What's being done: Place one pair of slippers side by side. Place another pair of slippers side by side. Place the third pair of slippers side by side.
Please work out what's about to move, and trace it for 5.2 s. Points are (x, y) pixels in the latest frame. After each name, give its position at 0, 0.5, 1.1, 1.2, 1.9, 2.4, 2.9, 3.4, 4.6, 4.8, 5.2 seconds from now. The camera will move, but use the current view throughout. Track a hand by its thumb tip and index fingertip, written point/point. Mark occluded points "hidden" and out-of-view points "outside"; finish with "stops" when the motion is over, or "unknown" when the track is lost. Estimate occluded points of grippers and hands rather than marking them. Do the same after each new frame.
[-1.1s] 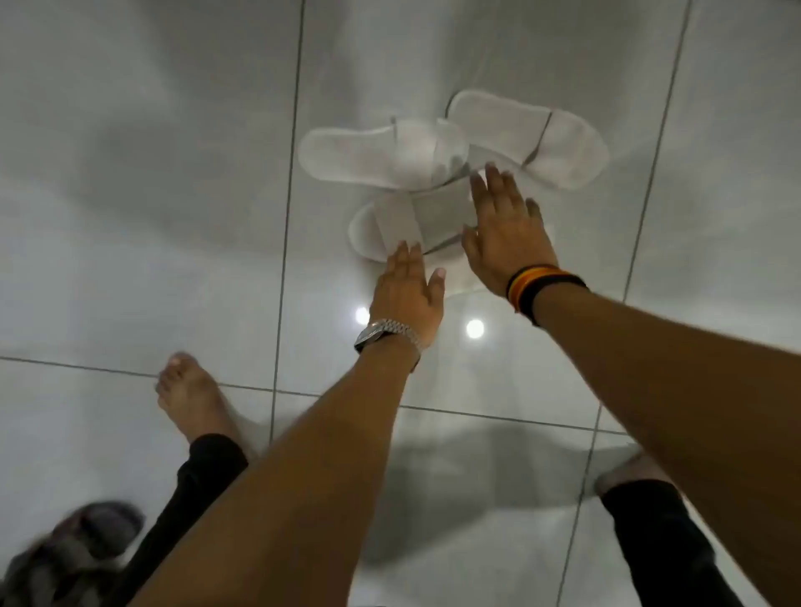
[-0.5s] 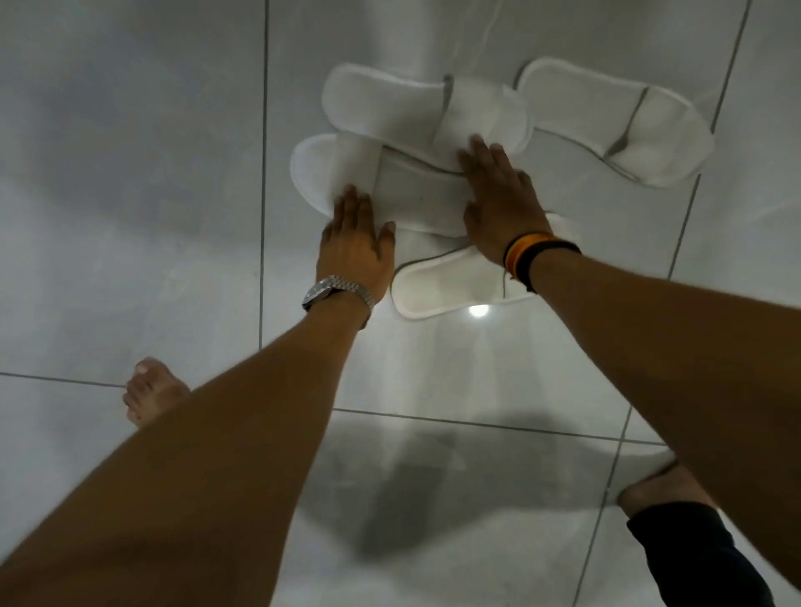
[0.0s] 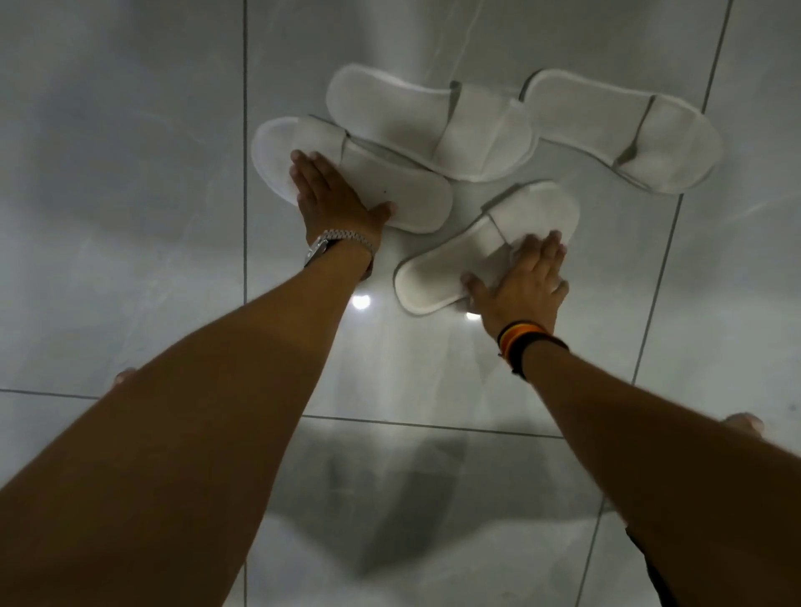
white slipper: (354, 176) (387, 244) (379, 250) (380, 259) (419, 284) (407, 253) (408, 252) (354, 144) (362, 141) stops
white slipper: (487, 248) (462, 233) (459, 227) (453, 225) (355, 237) (344, 225) (349, 227) (284, 138) stops
white slipper: (432, 124) (432, 124) (432, 124) (432, 124) (432, 124) (342, 32) (514, 46) (514, 46) (545, 56) (569, 124) (578, 125)
white slipper with creased strap: (622, 130) (622, 130) (622, 130) (622, 130) (622, 130) (622, 130) (622, 130) (622, 130) (656, 156) (666, 138) (673, 135)
left hand: (392, 205)/(310, 157) (377, 280)/(386, 205) (392, 245)/(455, 207) (379, 260)/(439, 206) (371, 255)/(332, 246) (353, 123)/(326, 90) (356, 196)/(373, 138) (269, 207)/(270, 128) (514, 169)/(523, 111) (532, 222)/(556, 166) (542, 203)/(578, 139)
right hand: (470, 278)/(535, 237) (463, 263)/(483, 187) (393, 328)/(442, 263) (408, 333)/(444, 264) (392, 342)/(418, 297) (402, 320)/(415, 270) (401, 316)/(410, 261) (365, 219)/(353, 148) (615, 211)/(654, 168) (631, 181)/(660, 147) (623, 228)/(666, 175)

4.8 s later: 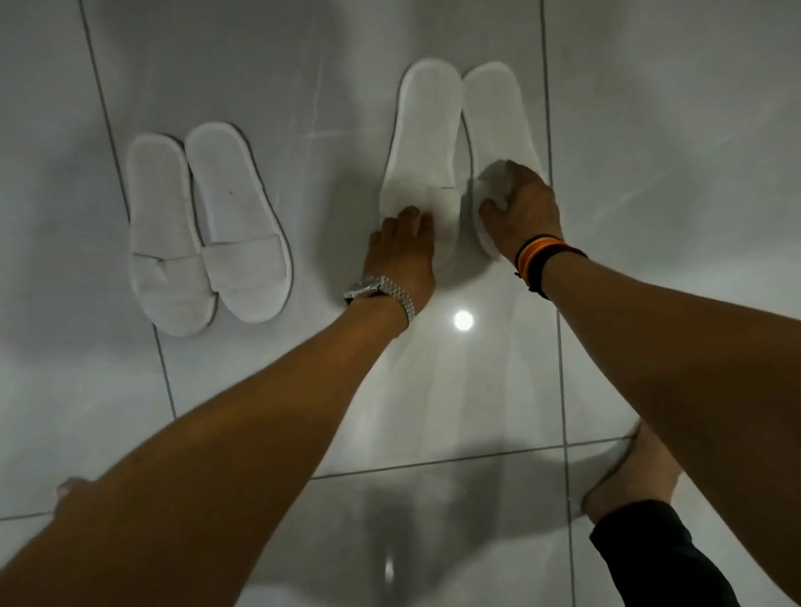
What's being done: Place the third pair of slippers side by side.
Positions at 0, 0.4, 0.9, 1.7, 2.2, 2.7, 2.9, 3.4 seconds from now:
white slipper: (238, 221) (238, 221) (238, 221) (75, 240) (111, 275) stops
white slipper: (166, 234) (166, 234) (166, 234) outside outside hidden hidden hidden
white slipper: (423, 163) (440, 158) (458, 172) (458, 172) (458, 172) (500, 151) (543, 151) (587, 152)
white slipper with creased strap: (506, 159) (514, 154) (512, 158) (512, 158) (512, 158) (585, 153) (631, 152) (676, 155)
left hand: (411, 258)/(419, 203) (424, 236)/(436, 173) (245, 279)/(201, 240) (57, 305)/(29, 276) (228, 271)/(196, 219) (535, 247)/(519, 205) (586, 245)/(568, 206) (632, 250)/(612, 209)
right hand: (490, 202)/(512, 165) (503, 243)/(526, 187) (320, 293)/(312, 240) (140, 332)/(126, 276) (365, 270)/(386, 209) (554, 244)/(584, 199) (601, 245)/(629, 196) (642, 247)/(675, 200)

